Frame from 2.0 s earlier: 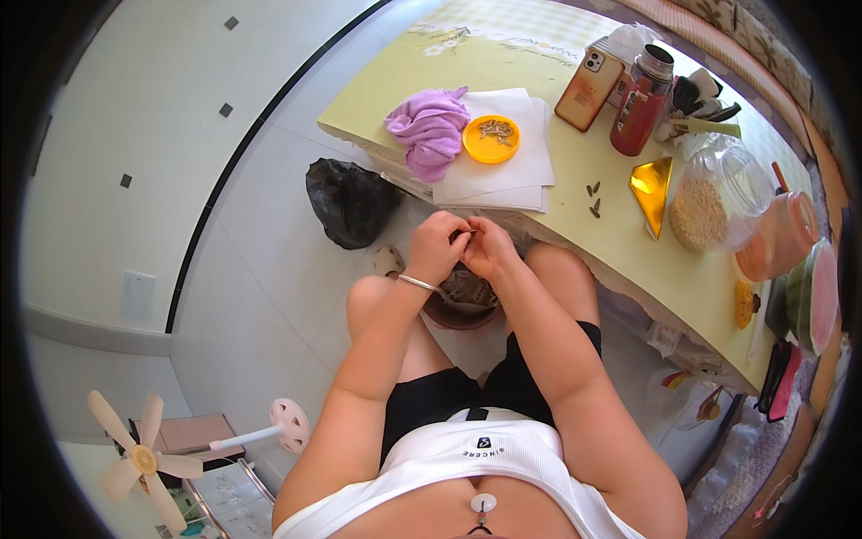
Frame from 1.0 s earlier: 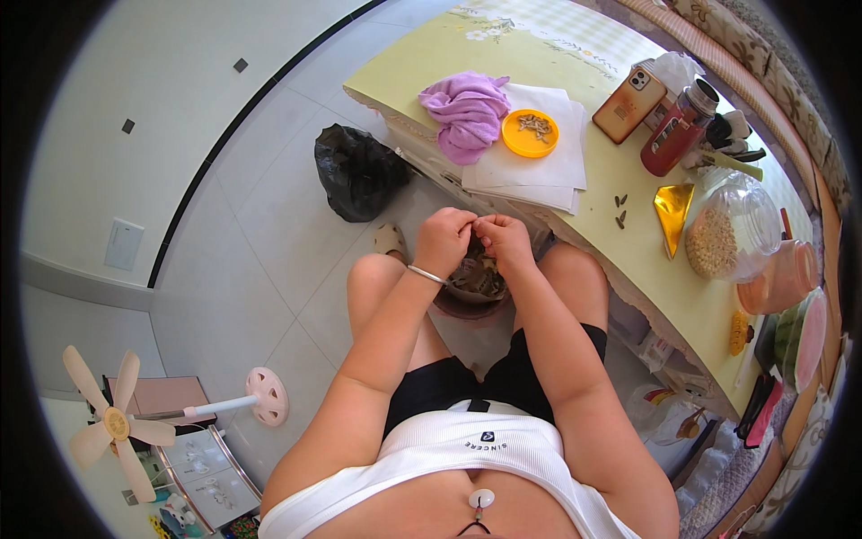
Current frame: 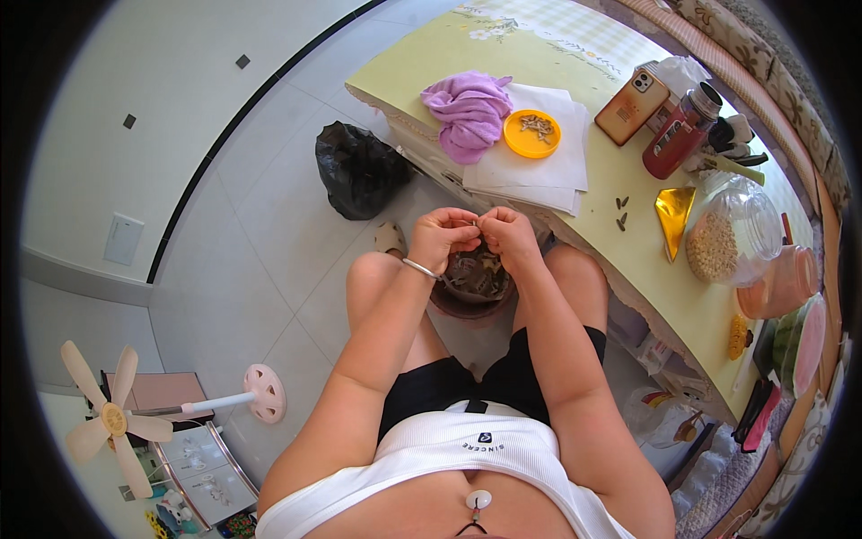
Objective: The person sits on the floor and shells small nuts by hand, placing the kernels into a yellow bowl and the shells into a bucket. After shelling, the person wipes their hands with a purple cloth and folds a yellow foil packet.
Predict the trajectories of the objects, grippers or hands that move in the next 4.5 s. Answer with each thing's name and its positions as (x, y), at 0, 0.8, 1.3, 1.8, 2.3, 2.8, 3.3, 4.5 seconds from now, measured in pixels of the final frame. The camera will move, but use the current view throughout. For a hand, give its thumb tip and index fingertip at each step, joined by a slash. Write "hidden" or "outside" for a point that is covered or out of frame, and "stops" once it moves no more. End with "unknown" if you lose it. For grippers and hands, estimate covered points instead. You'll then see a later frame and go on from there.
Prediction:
sunflower seed: hidden hidden hidden (480, 226) (475, 219) (477, 222) (474, 227) (475, 196)
left hand: (474, 228)/(473, 217) (459, 235)/(464, 234) (508, 149)/(507, 144) (475, 233)/(474, 221) (468, 225)/(473, 214) (472, 228)/(476, 220) (475, 231)/(476, 225) (474, 203)/(473, 200)
right hand: (480, 220)/(485, 222) (483, 225)/(481, 224) (494, 207)/(480, 208) (488, 209)/(475, 213) (476, 221)/(476, 225) (476, 222)/(477, 226) (475, 225)/(478, 229) (483, 227)/(478, 225)

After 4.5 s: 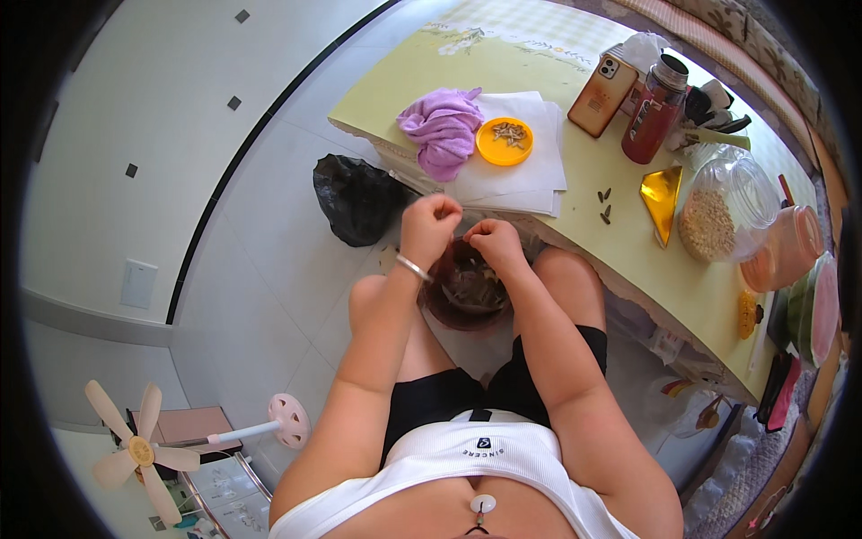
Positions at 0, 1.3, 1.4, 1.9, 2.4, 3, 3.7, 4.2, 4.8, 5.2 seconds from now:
left hand: (459, 218)/(458, 215) (479, 245)/(481, 236) (477, 245)/(481, 233) (458, 232)/(460, 227) (464, 243)/(466, 237) (459, 242)/(457, 231) (455, 241)/(456, 239) (473, 182)/(471, 176) (462, 243)/(463, 233) (459, 239)/(459, 233)
right hand: (473, 239)/(469, 238) (491, 212)/(476, 220) (491, 214)/(480, 221) (469, 235)/(468, 235) (467, 237)/(468, 240) (467, 237)/(469, 237) (472, 237)/(467, 234) (481, 211)/(469, 220) (478, 217)/(462, 226) (467, 238)/(468, 239)

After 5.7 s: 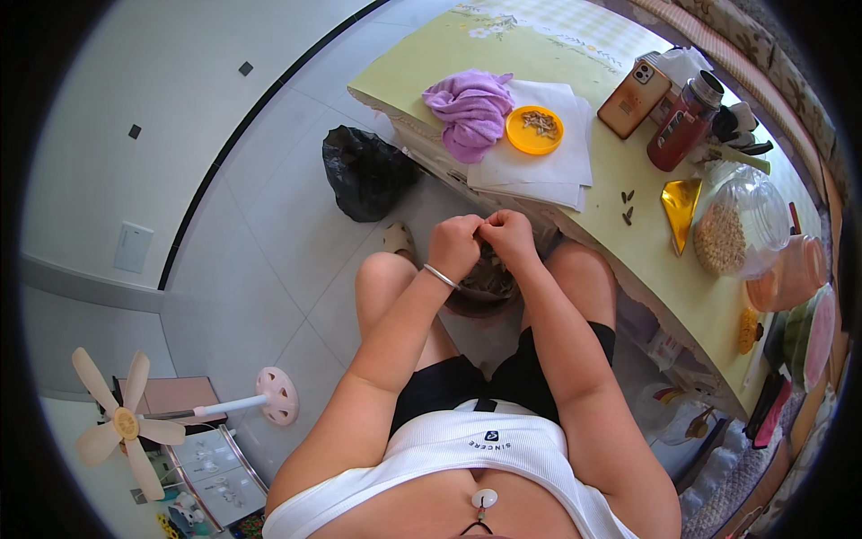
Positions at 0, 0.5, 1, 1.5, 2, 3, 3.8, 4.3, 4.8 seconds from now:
sunflower seed: (481, 224) (478, 227) (480, 225) (480, 225) (476, 227) (507, 134) hidden hidden hidden
left hand: (479, 230)/(483, 224) (478, 233)/(479, 226) (477, 231)/(479, 222) (479, 230)/(479, 222) (472, 225)/(470, 218) (503, 136)/(501, 132) (474, 215)/(477, 206) (479, 226)/(481, 220) (482, 227)/(481, 220)
right hand: (480, 225)/(483, 230) (479, 226)/(483, 232) (483, 225)/(488, 227) (482, 223)/(486, 226) (483, 222)/(486, 224) (496, 202)/(484, 208) (485, 219)/(480, 221) (481, 221)/(484, 224) (482, 223)/(486, 227)

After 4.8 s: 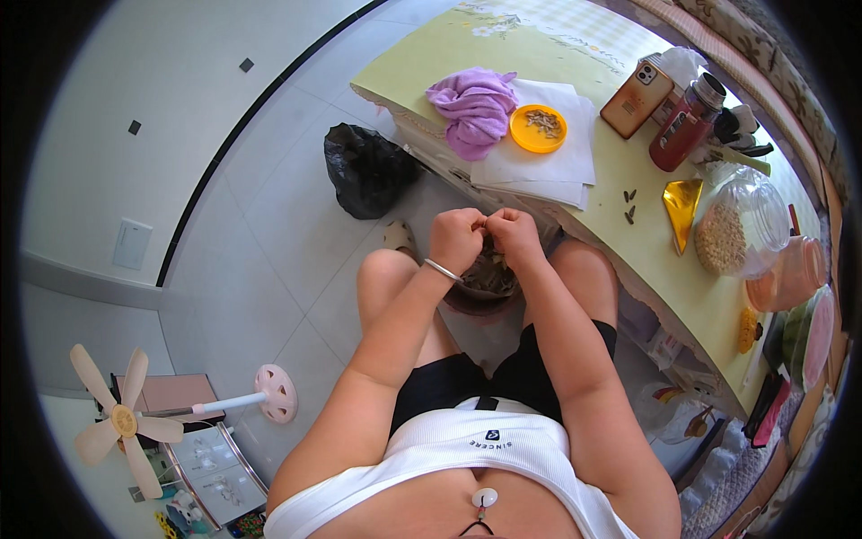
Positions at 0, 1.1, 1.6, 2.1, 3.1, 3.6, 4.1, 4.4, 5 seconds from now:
small bunch of sunflower seeds: (629, 201) (629, 201) (629, 201) (629, 201) (629, 201) (626, 188) (623, 175) (577, 178) hidden
left hand: (485, 225)/(484, 217) (477, 225)/(479, 218) (477, 220)/(478, 210) (477, 224)/(478, 214) (609, 207)/(618, 184) (624, 203)/(623, 202) (619, 178)/(618, 172) (567, 179)/(567, 175) (610, 193)/(609, 188)
right hand: (485, 221)/(489, 225) (484, 222)/(485, 224) (484, 218)/(483, 220) (485, 220)/(486, 221) (459, 214)/(461, 199) (457, 222)/(455, 223) (484, 203)/(476, 202) (513, 198)/(501, 196) (528, 194)/(513, 187)

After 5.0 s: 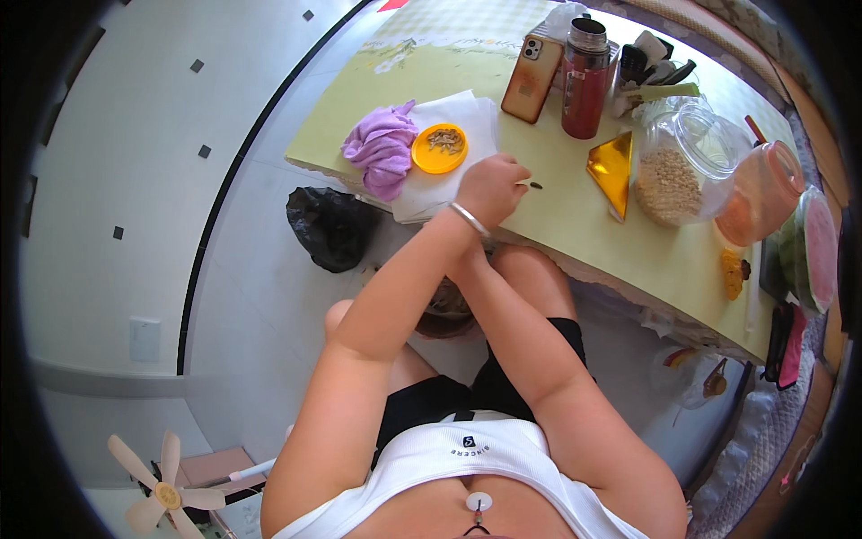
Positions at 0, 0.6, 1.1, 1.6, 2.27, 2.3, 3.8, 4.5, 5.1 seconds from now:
dark sunflower seed: (536, 186) (427, 221) (408, 251) (410, 261) (406, 260) (406, 260) hidden hidden hidden
left hand: (525, 186)/(523, 181) (425, 207)/(429, 201) (409, 254)/(411, 245) (418, 261)/(419, 254) (410, 256)/(409, 252) (411, 255)/(410, 252) (424, 254)/(425, 246) (414, 257)/(416, 250) (417, 260)/(415, 249)
right hand: (454, 213)/(438, 212) (422, 236)/(421, 239) (416, 248)/(418, 250) (418, 256)/(423, 258) (418, 252)/(421, 253) (417, 252)/(422, 253) (433, 223)/(417, 239) (419, 251)/(421, 252) (419, 251)/(423, 251)

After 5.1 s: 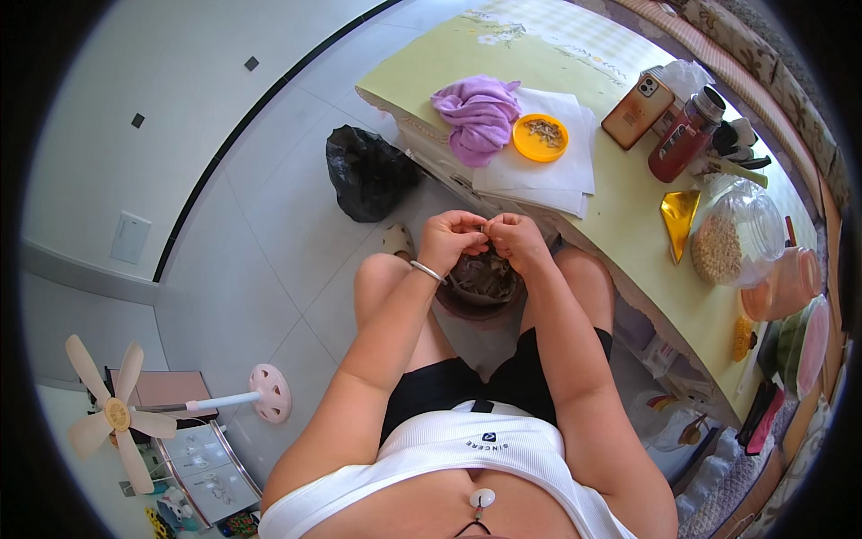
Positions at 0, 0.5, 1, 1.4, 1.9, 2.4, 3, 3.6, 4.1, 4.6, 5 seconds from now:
sunflower seed: (485, 229) (482, 230) (475, 240) (518, 139) hidden hidden hidden hidden hidden hidden hidden
left hand: (483, 233)/(483, 222) (479, 229)/(478, 220) (475, 241)/(474, 238) (518, 139)/(516, 140) (487, 234)/(490, 222) (478, 220)/(480, 217) (486, 232)/(487, 223) (472, 224)/(471, 220) (481, 208)/(478, 209) (491, 185)/(491, 181) (488, 238)/(488, 226)
right hand: (488, 225)/(491, 227) (487, 227)/(489, 230) (493, 226)/(490, 226) (486, 221)/(484, 225) (503, 196)/(479, 211) (486, 224)/(484, 226) (485, 225)/(488, 230) (486, 228)/(488, 230) (489, 226)/(483, 226) (502, 198)/(485, 207) (500, 200)/(479, 212)

